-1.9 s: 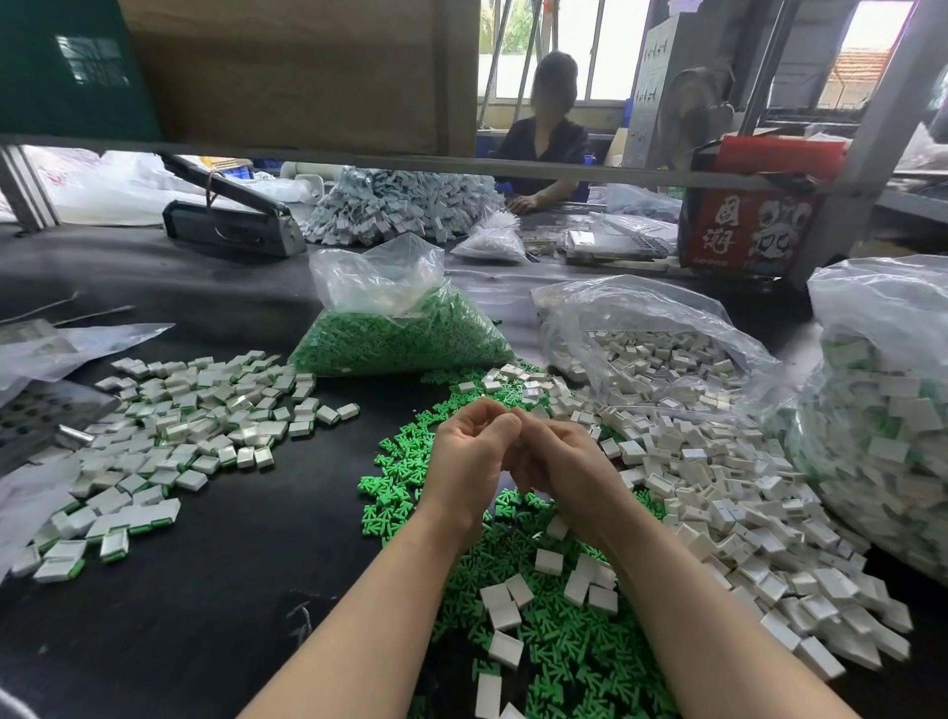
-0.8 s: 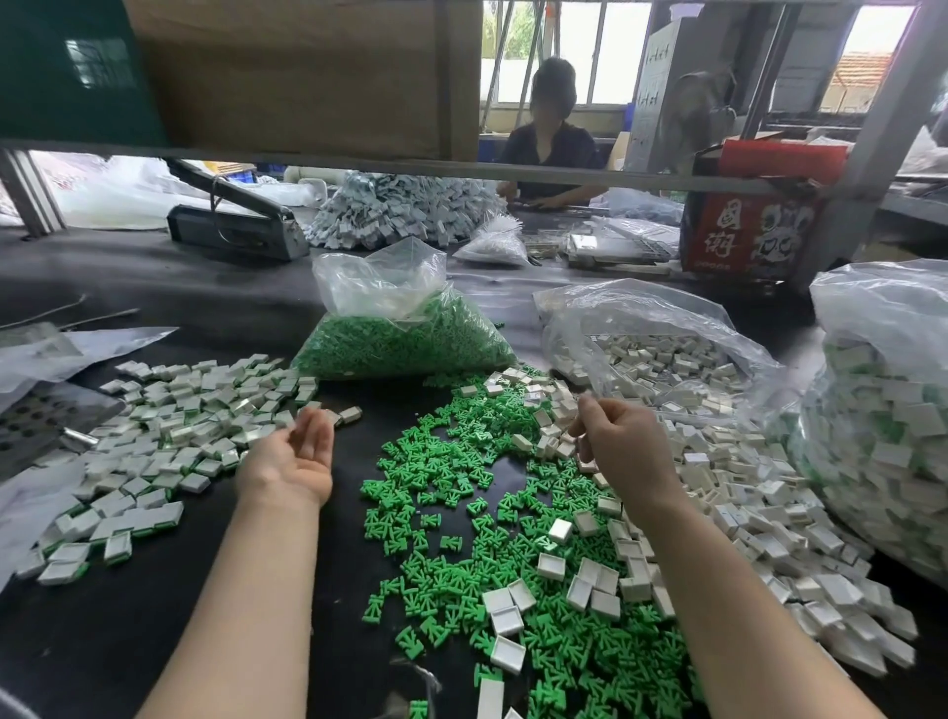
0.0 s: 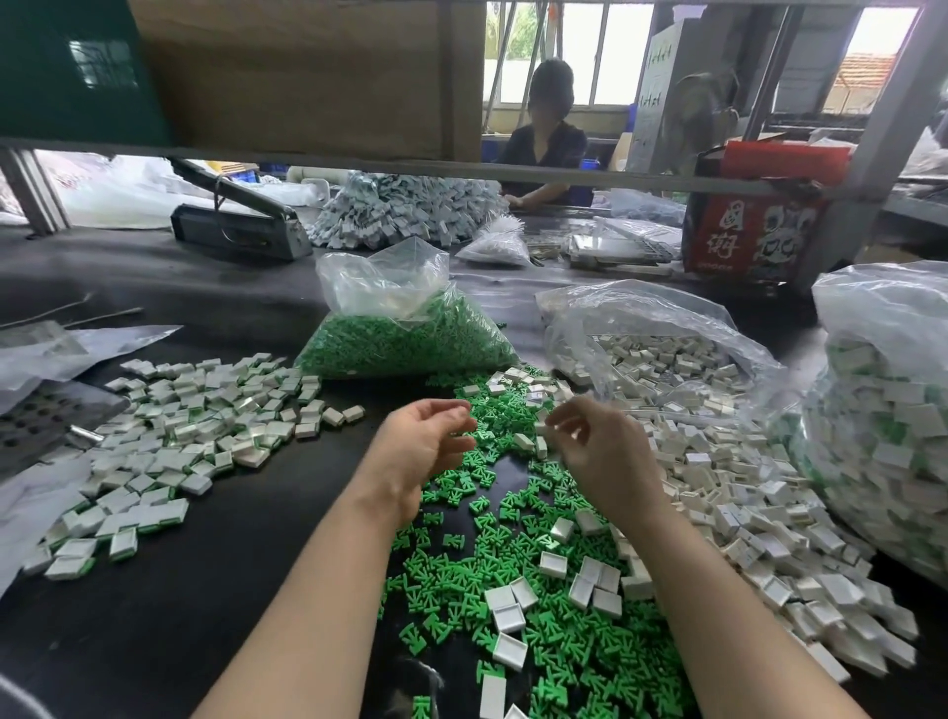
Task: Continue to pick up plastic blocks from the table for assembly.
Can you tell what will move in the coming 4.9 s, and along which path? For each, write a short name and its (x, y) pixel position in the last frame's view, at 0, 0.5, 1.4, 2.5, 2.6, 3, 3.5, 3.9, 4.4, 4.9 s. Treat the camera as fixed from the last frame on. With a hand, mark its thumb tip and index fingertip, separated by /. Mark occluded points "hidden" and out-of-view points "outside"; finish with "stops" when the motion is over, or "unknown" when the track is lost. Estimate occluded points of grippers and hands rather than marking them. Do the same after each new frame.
white plastic housing: (542, 428) (483, 416) (510, 419) (505, 416) (505, 416) (514, 424) hidden hidden hidden hidden
green plastic clip: hidden hidden (525, 392) (514, 413) (512, 413) (520, 423) (518, 429) (517, 433) hidden hidden
left hand: (458, 413)/(467, 412) (484, 415)/(483, 400) (519, 415)/(517, 415) (510, 417)/(513, 412) (509, 418)/(510, 410) (514, 429)/(515, 427) (510, 427)/(513, 463) (510, 431)/(521, 460) (516, 436)/(529, 471) (523, 441)/(549, 465)
right hand: (543, 429)/(548, 423) (482, 483)/(471, 482) (531, 394)/(532, 390) (516, 409)/(521, 408) (516, 409)/(519, 408) (520, 414)/(528, 442) (518, 418)/(527, 460) (519, 412)/(529, 464) (512, 417)/(523, 483) (516, 425)/(522, 482)

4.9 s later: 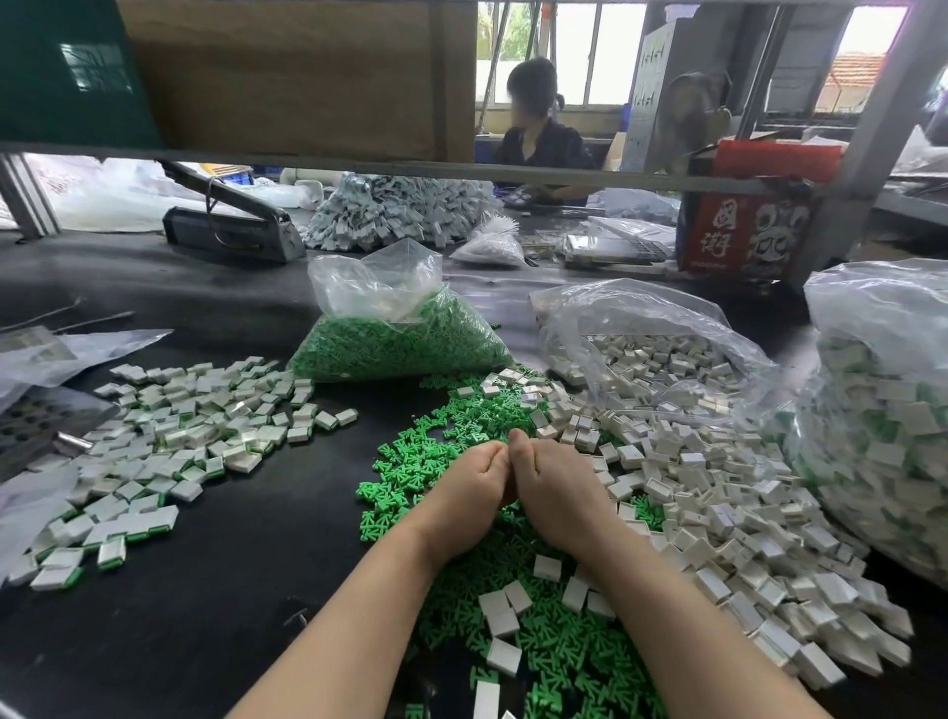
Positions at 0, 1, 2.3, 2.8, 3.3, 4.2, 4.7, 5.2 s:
left hand: (515, 443)/(541, 467) (514, 419)/(528, 424) (516, 418)/(534, 427) (513, 409)/(527, 412) (512, 408)/(525, 411) (384, 395)/(399, 390) (517, 438)/(517, 432) (496, 428)/(493, 421)
right hand: (508, 427)/(515, 485) (540, 378)/(507, 451) (529, 389)/(496, 426) (539, 386)/(497, 420) (524, 390)/(495, 421) (529, 453)/(524, 430) (502, 454)/(507, 431) (519, 489)/(511, 483)

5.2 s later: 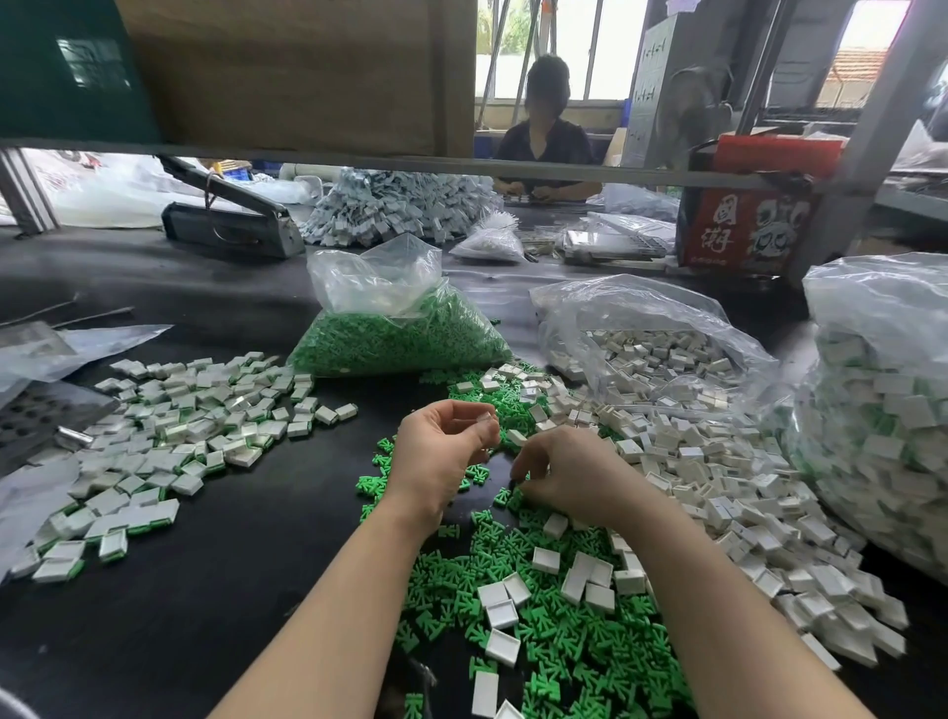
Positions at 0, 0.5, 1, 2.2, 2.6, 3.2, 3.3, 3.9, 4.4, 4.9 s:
white plastic housing: (487, 420) (495, 413) (481, 389) (499, 395) (502, 416) (502, 424) hidden hidden hidden hidden
green plastic clip: hidden (523, 421) (527, 391) (511, 394) (510, 411) (509, 423) hidden hidden hidden hidden
left hand: (496, 423)/(492, 416) (526, 431)/(501, 409) (485, 392)/(482, 370) (495, 395)/(513, 402) (501, 413)/(506, 439) (503, 418)/(502, 450) (502, 417)/(518, 448) (509, 423)/(522, 456) (514, 428)/(531, 455) (517, 430)/(536, 459)
right hand: (519, 483)/(510, 477) (522, 425)/(526, 416) (530, 406)/(528, 385) (515, 401)/(515, 394) (515, 415)/(511, 404) (514, 420)/(519, 451) (515, 422)/(523, 448) (512, 411)/(512, 462) (523, 414)/(517, 466) (527, 415)/(525, 467)

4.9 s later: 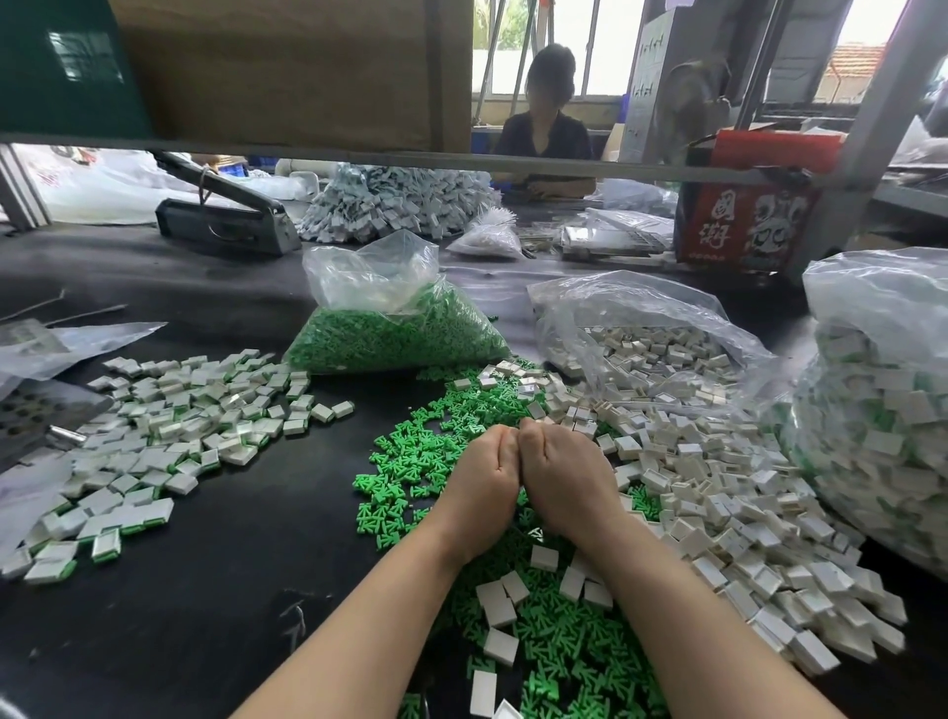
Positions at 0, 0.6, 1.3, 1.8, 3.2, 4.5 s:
left hand: (515, 427)/(533, 456) (519, 417)/(540, 450) (512, 425)/(525, 459) (509, 429)/(529, 456) (515, 412)/(538, 416) (506, 428)/(534, 439)
right hand: (525, 412)/(523, 465) (525, 403)/(529, 444) (519, 410)/(517, 441) (516, 426)/(521, 461) (520, 391)/(492, 456) (504, 416)/(487, 453)

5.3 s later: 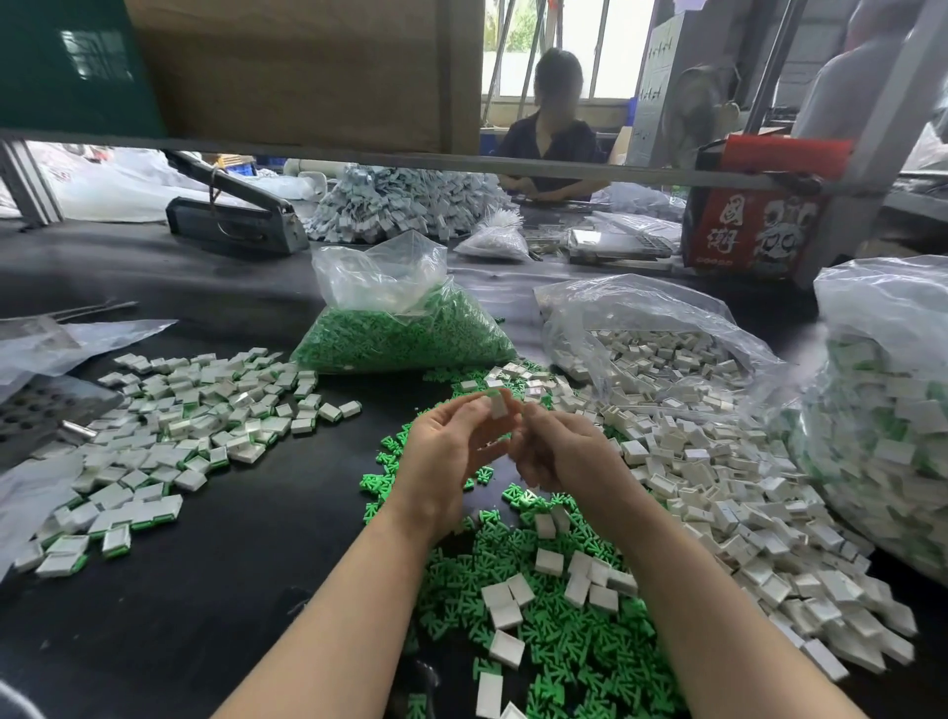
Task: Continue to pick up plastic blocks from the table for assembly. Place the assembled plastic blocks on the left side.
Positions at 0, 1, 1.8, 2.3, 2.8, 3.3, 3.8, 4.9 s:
white plastic housing: (496, 400) hidden (298, 443) stops
green plastic clip: hidden hidden hidden hidden hidden (544, 428) (542, 400) (531, 391)
left hand: (487, 401)/(511, 398) (315, 381)/(348, 366) (517, 471)/(525, 415) (511, 456)/(514, 452) (508, 462)/(524, 438) (535, 475)/(530, 464) (521, 434)/(522, 400) (515, 400)/(533, 408)
right hand: (524, 405)/(513, 456) (545, 475)/(549, 469) (526, 458)/(532, 451) (527, 446)/(532, 445) (545, 434)/(541, 437) (552, 430)/(546, 424) (549, 407)/(547, 395) (533, 396)/(539, 388)

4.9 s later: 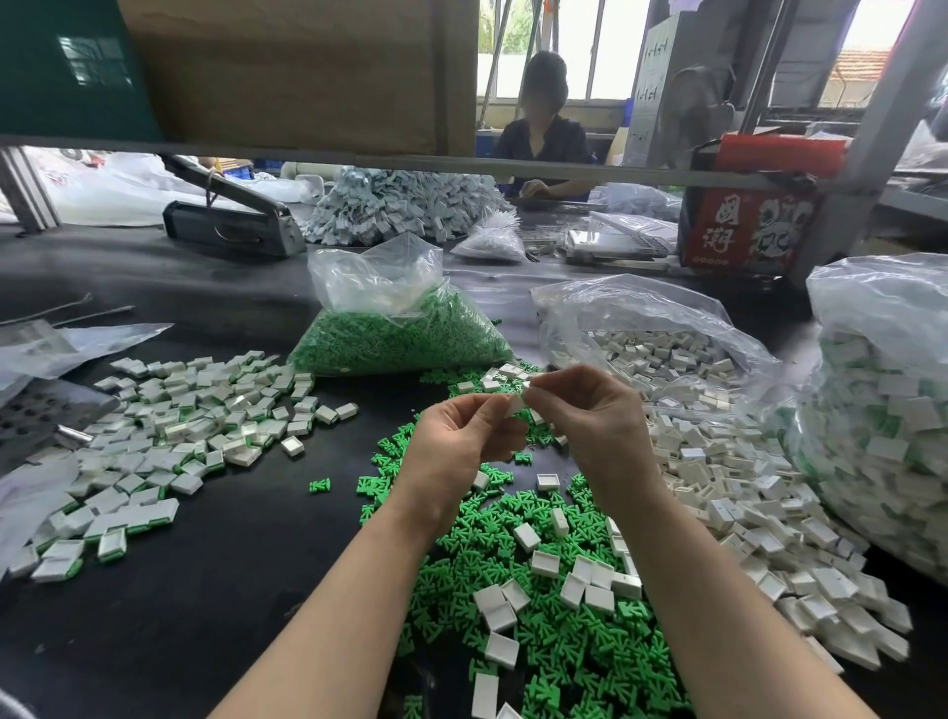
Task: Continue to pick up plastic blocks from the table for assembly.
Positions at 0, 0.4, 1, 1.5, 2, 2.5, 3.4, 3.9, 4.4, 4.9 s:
white plastic housing: (512, 402) (510, 400) (510, 398) (508, 401) (512, 414) (511, 425) (511, 429) hidden hidden hidden
green plastic clip: (524, 391) (526, 389) (519, 392) (516, 398) (518, 414) hidden hidden hidden hidden hidden
left hand: (508, 400)/(526, 409) (502, 396)/(516, 402) (508, 395)/(517, 399) (508, 401)/(513, 403) (511, 417)/(515, 435) (509, 415)/(518, 453) (524, 431)/(536, 467) (506, 407)/(522, 441) (518, 402)/(533, 394) (507, 417)/(508, 425)
right hand: (526, 396)/(532, 389) (531, 391)/(536, 385) (528, 394)/(534, 389) (521, 399)/(526, 394) (518, 409)/(520, 418) (517, 409)/(523, 442) (520, 419)/(514, 475) (536, 394)/(531, 452) (527, 386)/(496, 444) (505, 400)/(471, 433)

